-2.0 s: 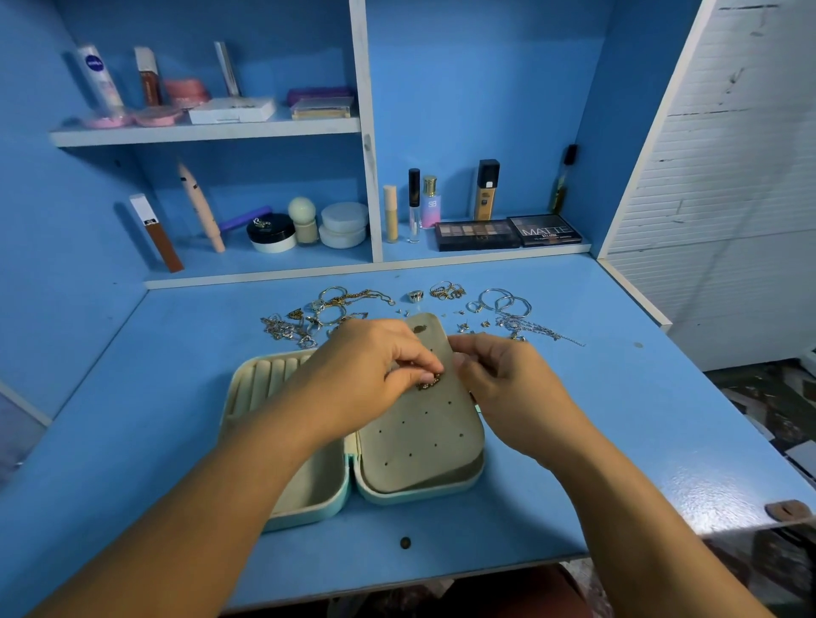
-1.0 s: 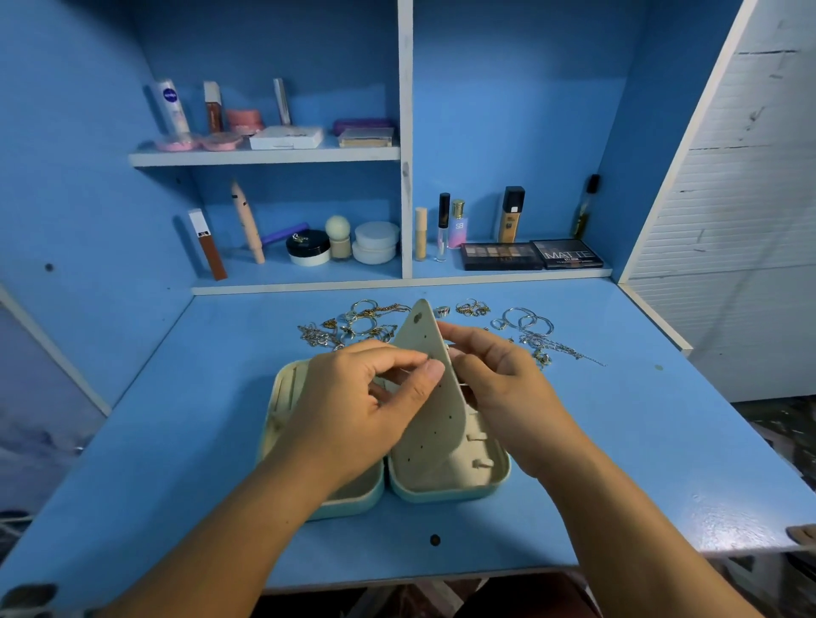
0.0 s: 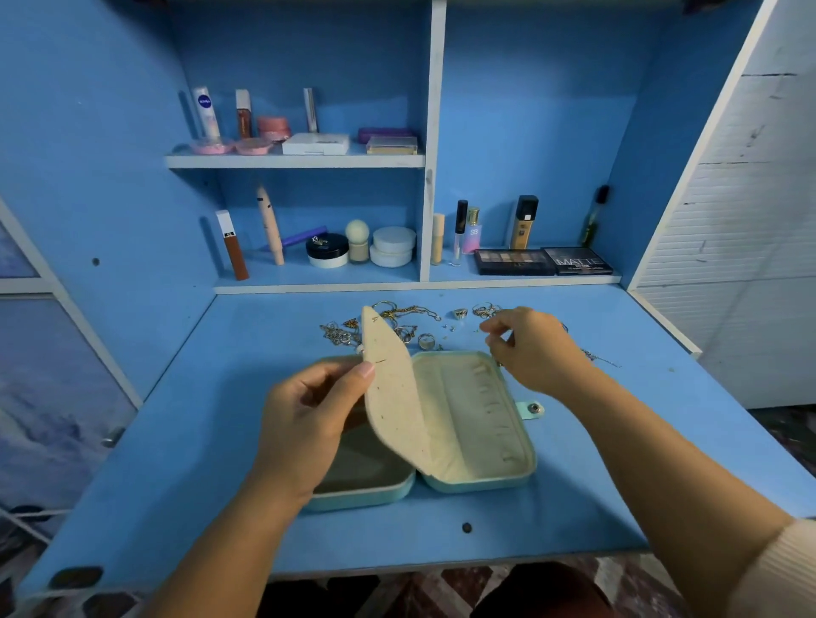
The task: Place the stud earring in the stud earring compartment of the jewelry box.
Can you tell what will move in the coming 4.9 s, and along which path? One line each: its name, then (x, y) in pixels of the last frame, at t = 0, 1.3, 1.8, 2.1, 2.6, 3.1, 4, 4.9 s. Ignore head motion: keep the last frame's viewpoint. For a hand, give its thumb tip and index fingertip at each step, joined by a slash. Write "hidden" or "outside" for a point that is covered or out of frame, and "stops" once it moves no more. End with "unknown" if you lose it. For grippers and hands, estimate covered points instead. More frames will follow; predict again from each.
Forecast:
beige perforated earring panel of jewelry box: (396, 392) (377, 397) stops
tiny earring back: hidden (376, 354) (367, 363) (367, 363) (358, 366) (362, 370) stops
left hand: (376, 366)/(384, 367) (343, 376)/(359, 393) (350, 374)/(364, 389) (345, 376)/(366, 388) (345, 376)/(364, 386) (346, 377)/(364, 386) (351, 377)/(361, 385) (355, 372)/(367, 374)
right hand: (494, 333)/(484, 324) (379, 353)/(376, 356) (371, 362)/(367, 364) (370, 362)/(367, 361) (366, 362)/(366, 363) (382, 377)/(370, 365) stops

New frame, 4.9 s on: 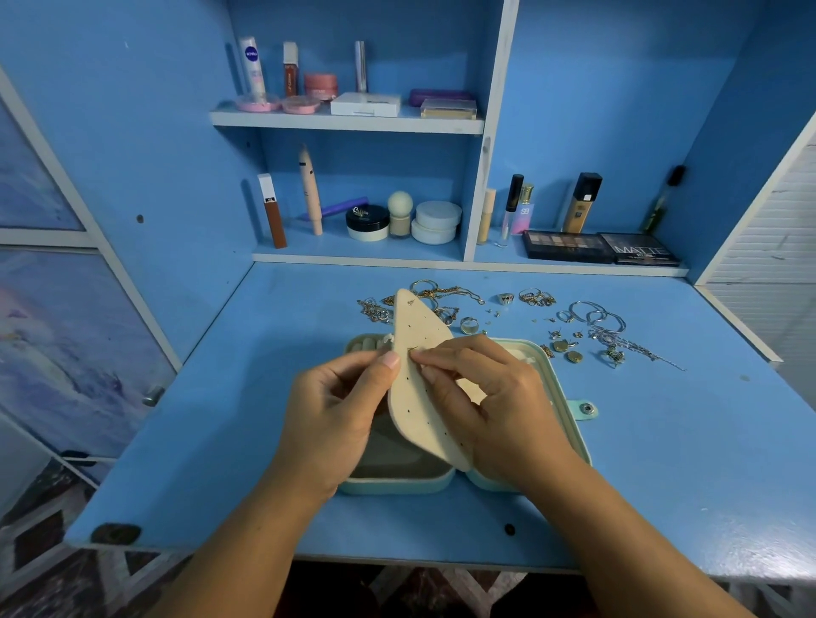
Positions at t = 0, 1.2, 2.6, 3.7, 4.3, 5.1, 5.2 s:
beige perforated earring panel of jewelry box: (418, 382) (449, 377) (519, 411) (496, 416) stops
left hand: (404, 356)/(415, 358) (453, 377)/(453, 346) (509, 418)/(507, 382) (466, 375)/(456, 340) (465, 379)/(458, 342) (439, 384)/(437, 350) (439, 382)/(438, 349)
right hand: (430, 364)/(417, 348) (458, 364)/(442, 351) (567, 401)/(556, 386) (543, 354)/(534, 347) (558, 336)/(542, 328) (544, 351)/(541, 354) (542, 338)/(539, 342)

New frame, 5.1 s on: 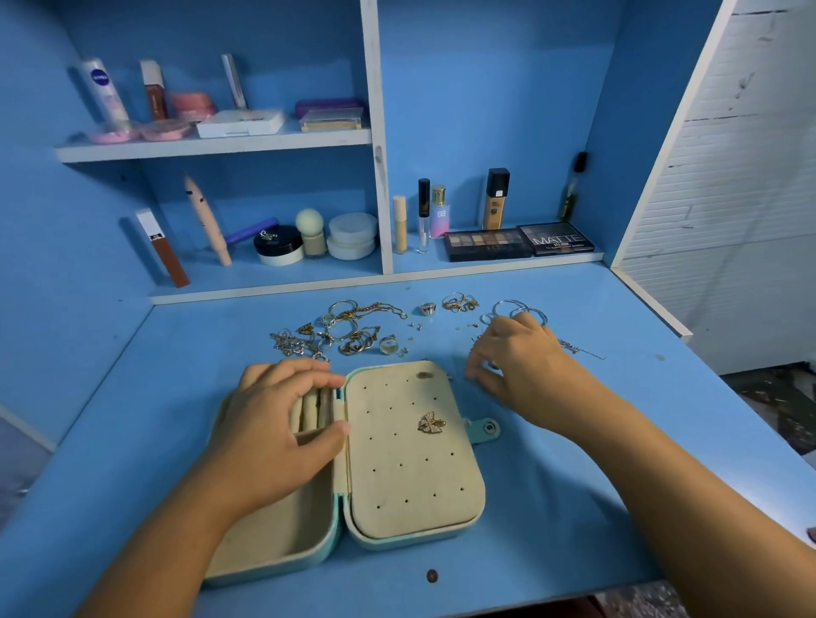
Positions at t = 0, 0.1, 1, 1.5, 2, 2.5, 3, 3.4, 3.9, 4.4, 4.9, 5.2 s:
beige perforated earring panel of jewelry box: (411, 449) (411, 449) (411, 449) (411, 449) (413, 446) (414, 445) (416, 447) (416, 450) (416, 446) (382, 433) (299, 438) (287, 440)
small oblong stud earring: (468, 375) (455, 363) (404, 405) (401, 383) (397, 379) (420, 377) (424, 381) (427, 385) (431, 389) hidden hidden hidden
left hand: (345, 425)/(348, 382) (345, 423)/(348, 381) (378, 405)/(381, 379) (401, 378)/(399, 387) (393, 384)/(400, 371) (415, 382)/(418, 380) (422, 373)/(415, 387) (424, 385)/(415, 394) (426, 393)/(436, 386) (388, 364)/(390, 364) (272, 387)/(303, 388) (260, 390)/(301, 392)
right hand: (463, 364)/(463, 366) (456, 353)/(455, 356) (443, 368)/(438, 353) (423, 365)/(427, 360) (425, 350)/(425, 351) (452, 371)/(435, 349) (450, 369)/(435, 343) (452, 375)/(435, 348) (454, 371)/(433, 347) (398, 370)/(390, 350) (445, 361)/(417, 354) (491, 319)/(478, 315)

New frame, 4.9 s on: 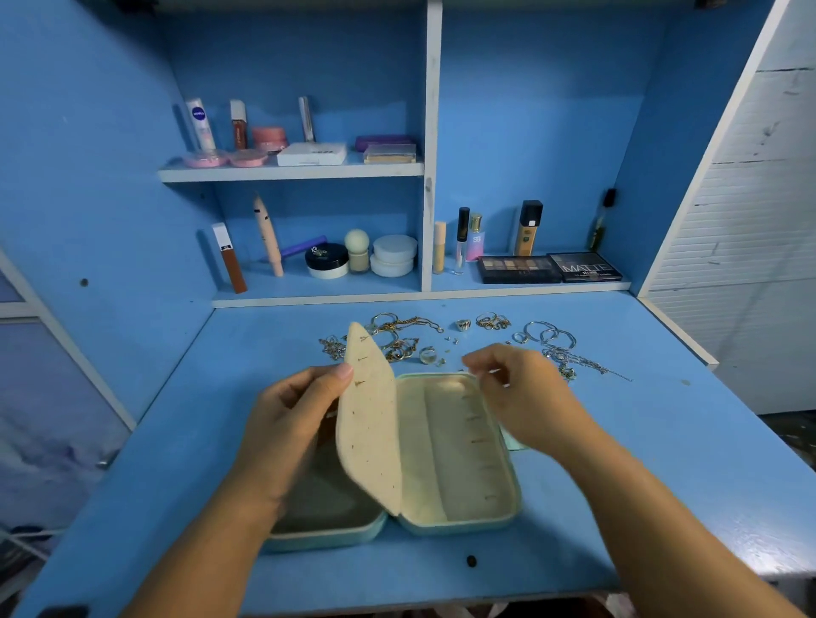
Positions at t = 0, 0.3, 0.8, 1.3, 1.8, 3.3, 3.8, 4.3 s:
beige perforated earring panel of jewelry box: (370, 418) (358, 421) (370, 420) (404, 406) stops
tiny earring back: hidden hidden hidden (466, 320) (416, 363) (408, 370) hidden hidden
left hand: (347, 374)/(364, 381) (334, 378)/(360, 386) (358, 370)/(368, 370) (407, 369)/(410, 361) (406, 373)/(412, 362) (400, 371)/(409, 364) stops
right hand: (484, 370)/(459, 361) (524, 336)/(511, 333) (507, 332)/(501, 342) (470, 315)/(466, 318) (426, 365)/(409, 372) (411, 381)/(407, 361) (412, 395)/(399, 367) (414, 389)/(398, 367)

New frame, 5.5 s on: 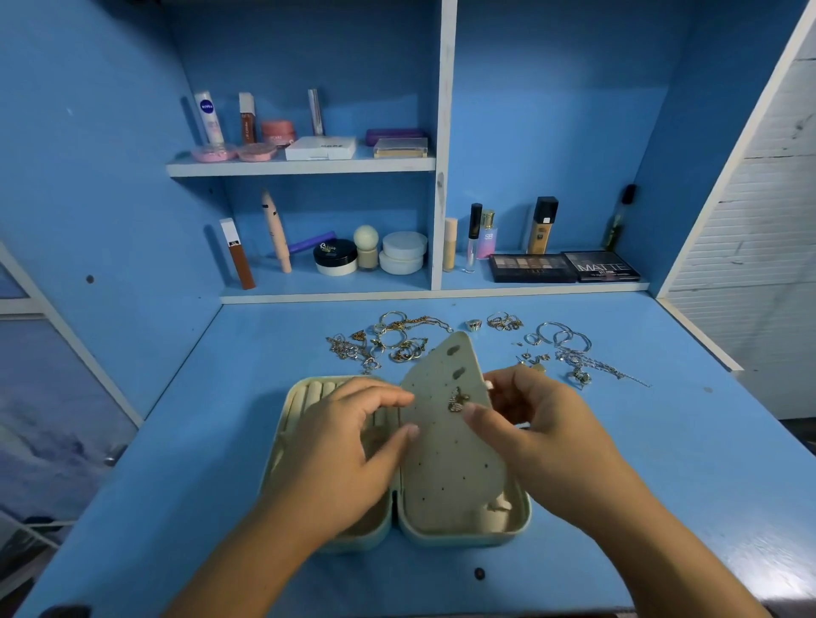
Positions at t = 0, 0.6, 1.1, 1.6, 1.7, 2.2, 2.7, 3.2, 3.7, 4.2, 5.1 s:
beige perforated earring panel of jewelry box: (450, 431) (461, 455) (461, 455) (461, 455) (461, 455) (461, 455) (461, 455) (463, 451) (463, 453) (473, 451) (476, 447)
tiny round stud earring: hidden (533, 340) (528, 341) (524, 342) (523, 345) (444, 418) (439, 415) (433, 412) (448, 437) (488, 445) (502, 450)
left hand: (416, 427)/(417, 398) (414, 445)/(417, 418) (412, 444)/(416, 415) (409, 441)/(414, 414) (410, 442)/(414, 414) (412, 439)/(414, 411) (447, 430)/(450, 412) (428, 409)/(431, 411) (444, 438)/(448, 426) (474, 446)/(484, 428) (482, 445)/(493, 442)
right hand: (464, 404)/(468, 401) (500, 432)/(495, 421) (546, 366)/(533, 365) (525, 337)/(524, 338) (527, 342)/(526, 343) (444, 409)/(438, 409) (487, 377)/(470, 367) (478, 359)/(477, 368) (511, 422)/(503, 373) (519, 427)/(500, 396) (515, 425)/(497, 394)

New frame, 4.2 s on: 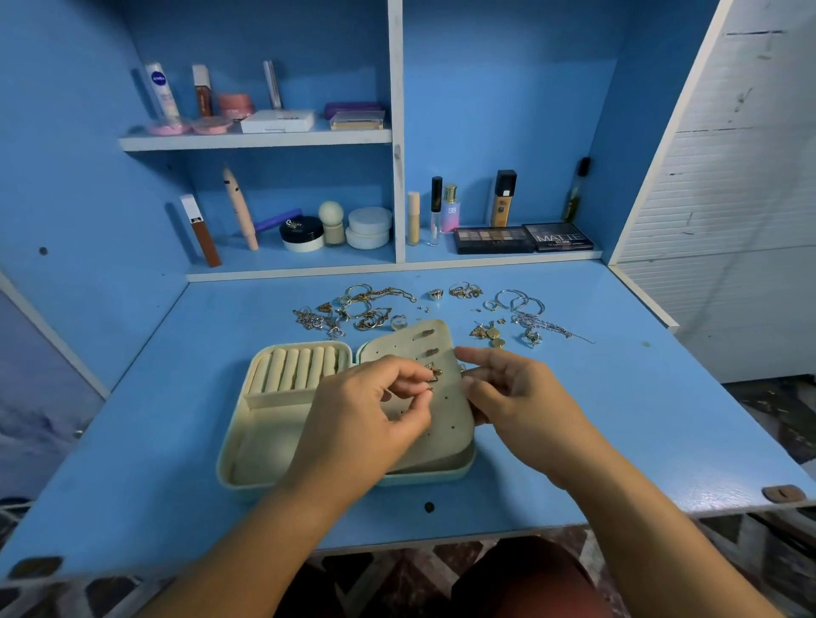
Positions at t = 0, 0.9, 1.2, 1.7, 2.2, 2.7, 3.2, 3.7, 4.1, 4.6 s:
beige perforated earring panel of jewelry box: (418, 396) (422, 394) (423, 394) (382, 368) (321, 373) (295, 386) (289, 390) (286, 390) (283, 382) (288, 381)
tiny earring back: hidden hidden hidden hidden hidden hidden hidden (290, 376) (303, 374) (318, 371)
left hand: (424, 395)/(430, 377) (432, 395)/(441, 391) (434, 405)/(452, 399) (396, 378)/(387, 364) (308, 378)/(325, 386) (277, 393)/(301, 393) (260, 397)/(292, 398) (267, 393)/(298, 396) (277, 407)/(299, 390) (293, 408)/(306, 380)
right hand: (467, 378)/(450, 351) (463, 377)/(448, 350) (464, 377)/(448, 352) (429, 348)/(404, 328) (358, 371)/(318, 352) (439, 298)/(439, 302) (420, 311)/(422, 315) (296, 376)/(287, 384) (308, 374)/(301, 380) (321, 372)/(314, 377)

